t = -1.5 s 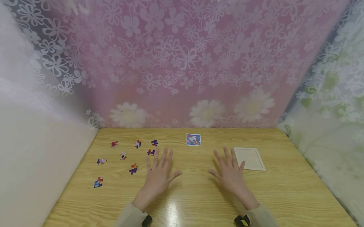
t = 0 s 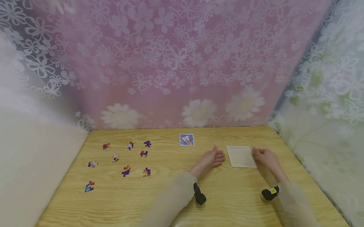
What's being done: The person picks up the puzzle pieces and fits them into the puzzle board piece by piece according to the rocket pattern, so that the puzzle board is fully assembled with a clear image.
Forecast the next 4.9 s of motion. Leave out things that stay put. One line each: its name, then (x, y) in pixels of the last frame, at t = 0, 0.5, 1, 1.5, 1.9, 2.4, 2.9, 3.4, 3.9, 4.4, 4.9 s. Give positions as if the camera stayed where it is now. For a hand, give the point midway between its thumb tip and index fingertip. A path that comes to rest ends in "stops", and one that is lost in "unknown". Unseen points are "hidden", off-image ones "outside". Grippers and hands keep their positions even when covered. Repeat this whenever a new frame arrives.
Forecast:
square wooden puzzle board: (241, 156) (238, 157) (235, 158) (233, 158) (231, 159) (226, 160) (222, 160) (218, 161) (213, 162) (208, 163) (202, 165)
left hand: (223, 149) (226, 149) (223, 149) (220, 150) (218, 151) (213, 152) (208, 153) (206, 154) (201, 155) (196, 157) (189, 159)
right hand: (257, 149) (253, 150) (250, 151) (248, 152) (246, 153) (241, 154) (236, 154) (234, 155) (229, 157) (224, 159) (218, 160)

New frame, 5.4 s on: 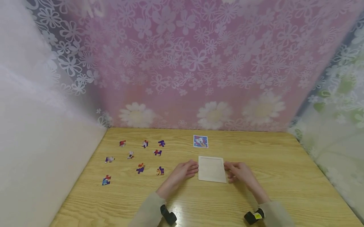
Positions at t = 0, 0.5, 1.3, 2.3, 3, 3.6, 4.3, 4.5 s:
square wooden puzzle board: (212, 169) (206, 169) (203, 169) stops
red corner puzzle piece: (122, 143) (122, 143) (122, 143) (122, 143) (122, 143) (123, 142) (124, 138) (130, 137)
left hand: (199, 162) (193, 162) (186, 160) (145, 136) (130, 136) (129, 143) (132, 140) (138, 138)
right hand: (228, 165) (223, 165) (221, 162) (218, 171) (218, 174) stops

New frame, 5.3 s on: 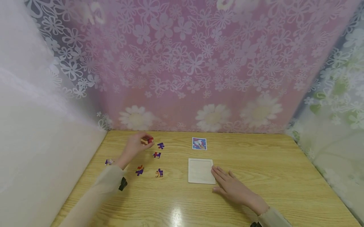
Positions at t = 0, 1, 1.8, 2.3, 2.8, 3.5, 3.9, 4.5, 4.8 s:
red corner puzzle piece: (150, 141) (176, 150) (193, 161) stops
left hand: (157, 141) (183, 151) (200, 163) (200, 164) (201, 164) (197, 153) (185, 148) (155, 136) (150, 140)

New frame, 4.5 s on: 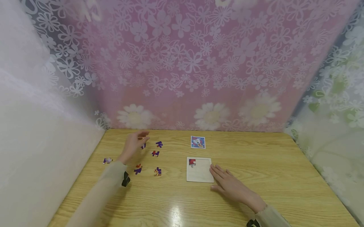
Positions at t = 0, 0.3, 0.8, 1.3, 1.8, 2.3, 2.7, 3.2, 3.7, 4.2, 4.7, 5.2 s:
white, red and purple puzzle piece: (143, 146) (143, 146) (143, 144) (143, 144) (143, 143) (151, 142) (164, 145) (179, 148) (188, 154) (194, 157) (198, 157) (198, 156)
left hand: (154, 135) (148, 138) (147, 144) (146, 143) (146, 140) (154, 140) (167, 142) (182, 145) (191, 150) (198, 153) stops

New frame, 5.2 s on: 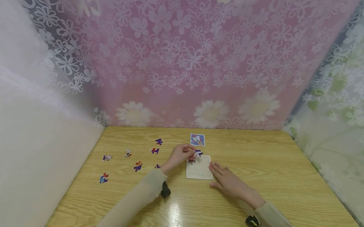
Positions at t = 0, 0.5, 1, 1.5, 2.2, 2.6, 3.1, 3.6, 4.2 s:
left hand: (199, 150) (201, 153) (202, 156) (201, 156) (200, 151) (192, 144) (168, 135) (163, 140) (165, 138)

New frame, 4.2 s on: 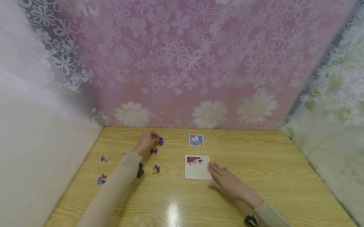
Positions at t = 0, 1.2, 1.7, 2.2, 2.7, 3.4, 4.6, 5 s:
purple corner puzzle piece: (160, 141) (197, 152) (205, 159) stops
left hand: (164, 139) (200, 149) (209, 155) (208, 157) (208, 160) (207, 152) (156, 141) (131, 142)

